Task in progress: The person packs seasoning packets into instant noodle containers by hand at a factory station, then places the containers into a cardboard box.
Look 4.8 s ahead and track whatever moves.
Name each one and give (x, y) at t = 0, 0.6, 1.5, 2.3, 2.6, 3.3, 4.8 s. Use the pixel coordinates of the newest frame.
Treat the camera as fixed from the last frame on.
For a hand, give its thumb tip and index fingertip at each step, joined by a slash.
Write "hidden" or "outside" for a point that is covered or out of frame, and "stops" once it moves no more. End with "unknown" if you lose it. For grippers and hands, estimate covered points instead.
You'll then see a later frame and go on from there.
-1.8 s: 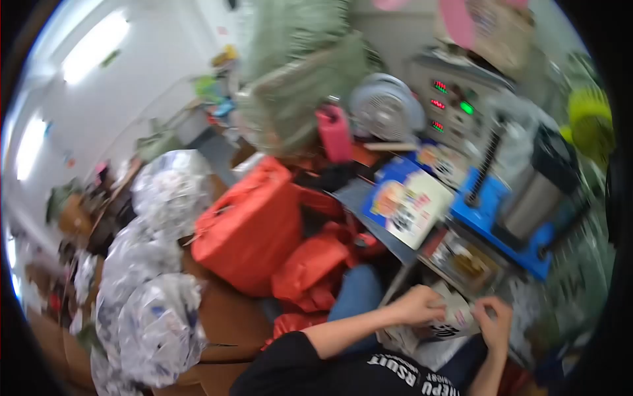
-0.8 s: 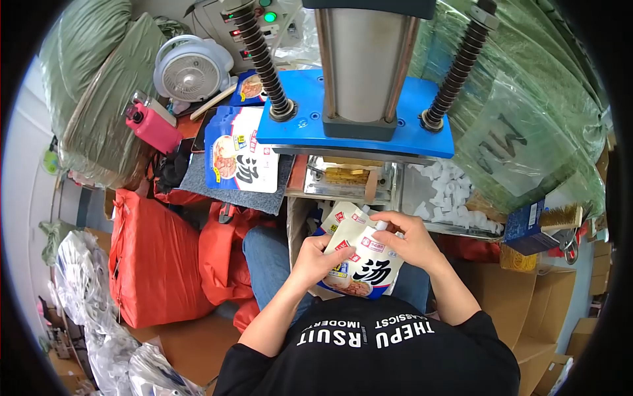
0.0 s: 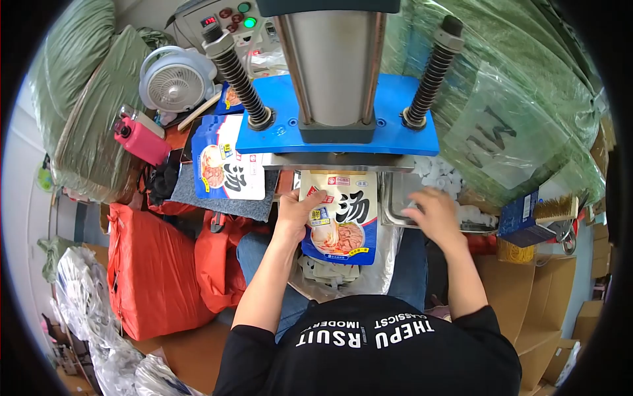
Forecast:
blue and white soup pouch: (230, 166) (245, 190) (341, 217) (336, 216) (336, 216) hidden hidden
blue and white soup pouch: hidden (221, 161) (221, 161) (239, 193) (302, 232) (328, 222) hidden
blue and white soup pouch: hidden hidden hidden (218, 167) (218, 167) (218, 167) (332, 221)
left hand: (324, 194)/(326, 191) (238, 218)/(238, 208) (326, 199)/(327, 197) (250, 205)/(245, 201) (311, 248)/(303, 246) (321, 203)/(323, 201) (324, 204)/(325, 200)
right hand: (409, 212)/(413, 197) (397, 199)/(393, 192) (411, 192)/(414, 174) (420, 175)/(420, 164) (382, 217)/(376, 204) (410, 187)/(408, 167) (411, 186)/(410, 169)

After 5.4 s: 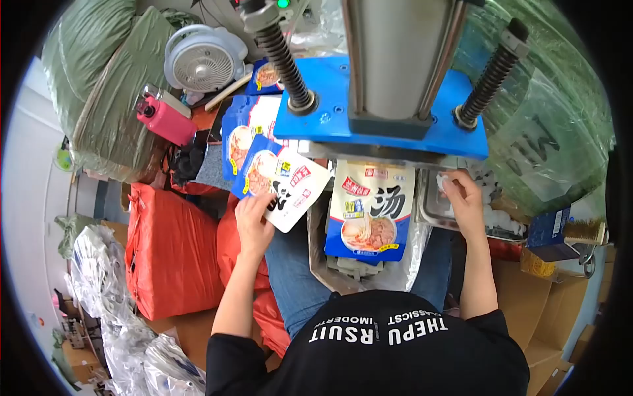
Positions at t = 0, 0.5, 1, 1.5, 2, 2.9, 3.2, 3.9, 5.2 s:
blue and white soup pouch: (282, 183) (359, 249) (375, 212) (370, 211) (370, 211) hidden hidden hidden hidden
blue and white soup pouch: (247, 134) (247, 134) (247, 134) (284, 181) (372, 248) (363, 216) (363, 216) (363, 216) hidden
blue and white soup pouch: hidden hidden hidden (261, 149) (261, 149) (261, 149) (279, 187) (362, 255) (368, 211)
blue and white soup pouch: hidden hidden hidden hidden hidden hidden (246, 136) (246, 136) (286, 182)
white plastic spout: (443, 182) (391, 228) hidden hidden hidden hidden hidden hidden hidden
left hand: (274, 212)/(273, 196) (354, 256)/(351, 252) (359, 191)/(360, 187) (282, 219)/(283, 199) (351, 259)/(349, 249) (270, 171)/(245, 143) (287, 226)/(280, 193) (349, 258)/(346, 250) (282, 205)/(278, 200)
right hand: (447, 182)/(444, 177) (389, 239)/(387, 228) (448, 183)/(449, 168) (457, 181)/(458, 173) (396, 237)/(394, 225) (439, 194)/(438, 176) (438, 186)/(438, 174) (392, 234)/(388, 225) (429, 200)/(428, 189)

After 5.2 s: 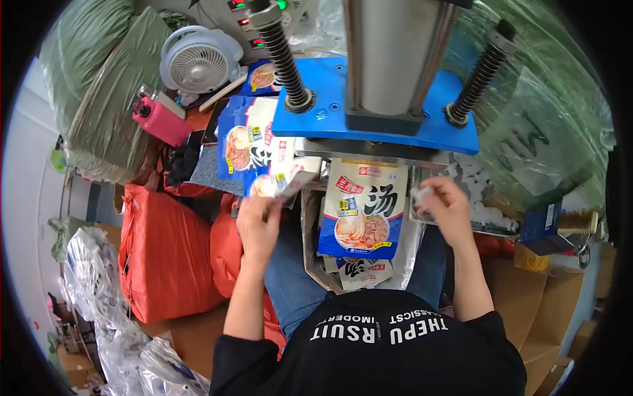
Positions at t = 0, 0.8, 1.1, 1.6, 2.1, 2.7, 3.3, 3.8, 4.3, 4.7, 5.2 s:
blue and white soup pouch: (282, 181) (366, 208) (366, 208) (366, 208) (366, 208) hidden hidden hidden hidden hidden hidden
blue and white soup pouch: (251, 145) (251, 145) (251, 145) (271, 196) (368, 258) (366, 210) (366, 210) hidden hidden hidden hidden
blue and white soup pouch: hidden hidden hidden (255, 151) (255, 151) (255, 151) (295, 194) (366, 241) (366, 210) stops
blue and white soup pouch: hidden hidden hidden hidden hidden hidden (256, 145) (256, 145) (256, 145) (269, 172) (367, 263)
white plastic spout: hidden hidden hidden (417, 213) (389, 219) hidden hidden hidden hidden hidden hidden
white plastic spout: hidden hidden hidden hidden hidden hidden (410, 210) (375, 187) hidden hidden hidden
white plastic spout: hidden hidden hidden hidden hidden hidden hidden hidden hidden (420, 191) (384, 222)
left hand: (277, 204)/(273, 199) (353, 193)/(354, 188) (270, 158)/(251, 135) (276, 212)/(274, 203) (359, 260)/(361, 252) (326, 186)/(319, 180) (287, 218)/(285, 208) (356, 239)/(356, 229) (287, 172)/(271, 147) (268, 200)/(268, 192) (357, 258)/(358, 253)
right hand: (423, 197)/(421, 186) (439, 188)/(441, 173) (439, 173)/(441, 167) (423, 217)/(418, 203) (393, 229)/(387, 203) (430, 173)/(431, 158) (413, 214)/(410, 203) (407, 209)/(405, 184) (430, 179)/(433, 171) (425, 191)/(421, 184) (384, 233)/(379, 206)

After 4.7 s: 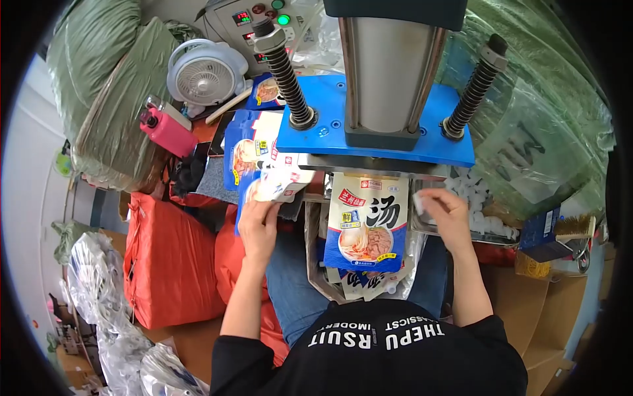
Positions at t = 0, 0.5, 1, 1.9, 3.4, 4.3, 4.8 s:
blue and white soup pouch: (274, 185) (367, 273) (365, 219) (349, 225) hidden hidden hidden
blue and white soup pouch: (248, 151) (248, 151) (248, 151) (354, 247) (367, 219) hidden hidden
blue and white soup pouch: hidden hidden hidden (260, 169) (280, 191) (369, 220) (366, 222)
blue and white soup pouch: hidden hidden hidden hidden (250, 147) (250, 147) (279, 194)
white plastic spout: (419, 203) (384, 233) hidden hidden hidden hidden hidden
left hand: (272, 212)/(273, 204) (358, 268)/(359, 263) (350, 204)/(346, 201) (337, 254)/(337, 243) (271, 214)/(274, 202) (358, 202)/(358, 198) (277, 227)/(278, 209)
right hand: (424, 203)/(421, 195) (385, 244)/(379, 217) (429, 198)/(427, 183) (392, 234)/(385, 218) (434, 193)/(429, 190) (439, 223)/(438, 206) (429, 204)/(428, 191)

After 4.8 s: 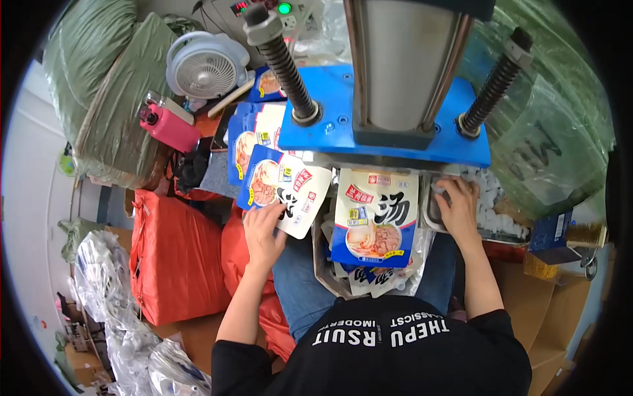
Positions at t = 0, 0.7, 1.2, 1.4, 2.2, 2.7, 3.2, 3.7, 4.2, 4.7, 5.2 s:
blue and white soup pouch: (375, 218) (365, 227) hidden hidden hidden hidden hidden hidden hidden hidden hidden
blue and white soup pouch: (284, 190) (271, 198) (312, 225) (373, 275) (378, 233) (368, 234) (368, 234) hidden hidden hidden hidden
blue and white soup pouch: (252, 139) (252, 139) (252, 139) (252, 139) (252, 139) (285, 193) (368, 270) (377, 223) (380, 215) (380, 215) hidden
blue and white soup pouch: hidden hidden hidden hidden hidden (266, 161) (266, 161) (266, 161) (282, 182) (343, 232) (374, 220)
white plastic spout: (438, 188) (356, 241) (377, 268) (406, 241) hidden hidden hidden hidden hidden hidden hidden
white plastic spout: hidden hidden hidden hidden hidden (444, 191) (395, 238) hidden hidden hidden hidden
white plastic spout: hidden hidden hidden hidden hidden hidden hidden hidden (460, 181) (406, 231) hidden
left hand: (282, 224)/(283, 205) (287, 212)/(283, 211) (319, 239)/(317, 227) (356, 258)/(354, 250) (364, 197)/(366, 193) (281, 221)/(284, 203) (358, 261)/(356, 253) (362, 197)/(364, 195) (289, 226)/(285, 200) (332, 252)/(334, 240) (360, 207)/(360, 202)
right hand: (439, 200)/(439, 187) (372, 249)/(368, 237) (378, 269)/(374, 261) (409, 245)/(402, 234) (447, 212)/(448, 202) (450, 192)/(445, 180) (398, 245)/(390, 231) (449, 203)/(449, 185) (466, 184)/(464, 171) (410, 237)/(406, 226) (445, 214)/(447, 194)

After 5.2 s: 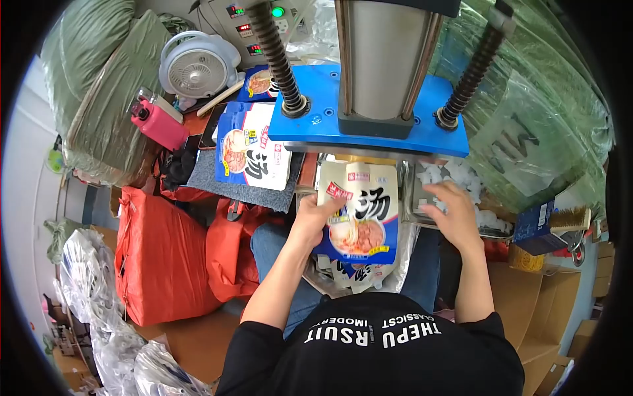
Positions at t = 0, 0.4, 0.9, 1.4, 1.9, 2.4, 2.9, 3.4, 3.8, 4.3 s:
blue and white soup pouch: (253, 154) (253, 154) (308, 208) (357, 228) (357, 213) (357, 213) (357, 213) hidden hidden hidden
blue and white soup pouch: hidden hidden (256, 153) (256, 153) (257, 159) (302, 207) (358, 243) (358, 229) (360, 212) (360, 212)
blue and white soup pouch: hidden hidden hidden hidden hidden (255, 152) (255, 152) (255, 152) (255, 152) (272, 182)
white plastic spout: hidden hidden (395, 219) (361, 172) hidden hidden hidden hidden hidden hidden
white plastic spout: hidden hidden hidden hidden hidden (391, 216) (404, 223) (364, 174) hidden hidden
left hand: (344, 202)/(344, 197) (267, 178)/(252, 154) (298, 232)/(299, 218) (344, 211)/(346, 208) (274, 205)/(263, 178) (305, 234)/(301, 227) (347, 254)/(345, 243) (341, 213)/(342, 210) (315, 181)/(308, 177) (268, 202)/(265, 198)
right hand: (428, 207)/(429, 188) (423, 197)/(424, 186) (399, 221)/(395, 212) (423, 195)/(423, 174) (429, 181)/(432, 170) (398, 221)/(391, 203) (413, 220)/(405, 208) (428, 206)/(425, 184) (430, 193)/(429, 182) (424, 202)/(420, 192)

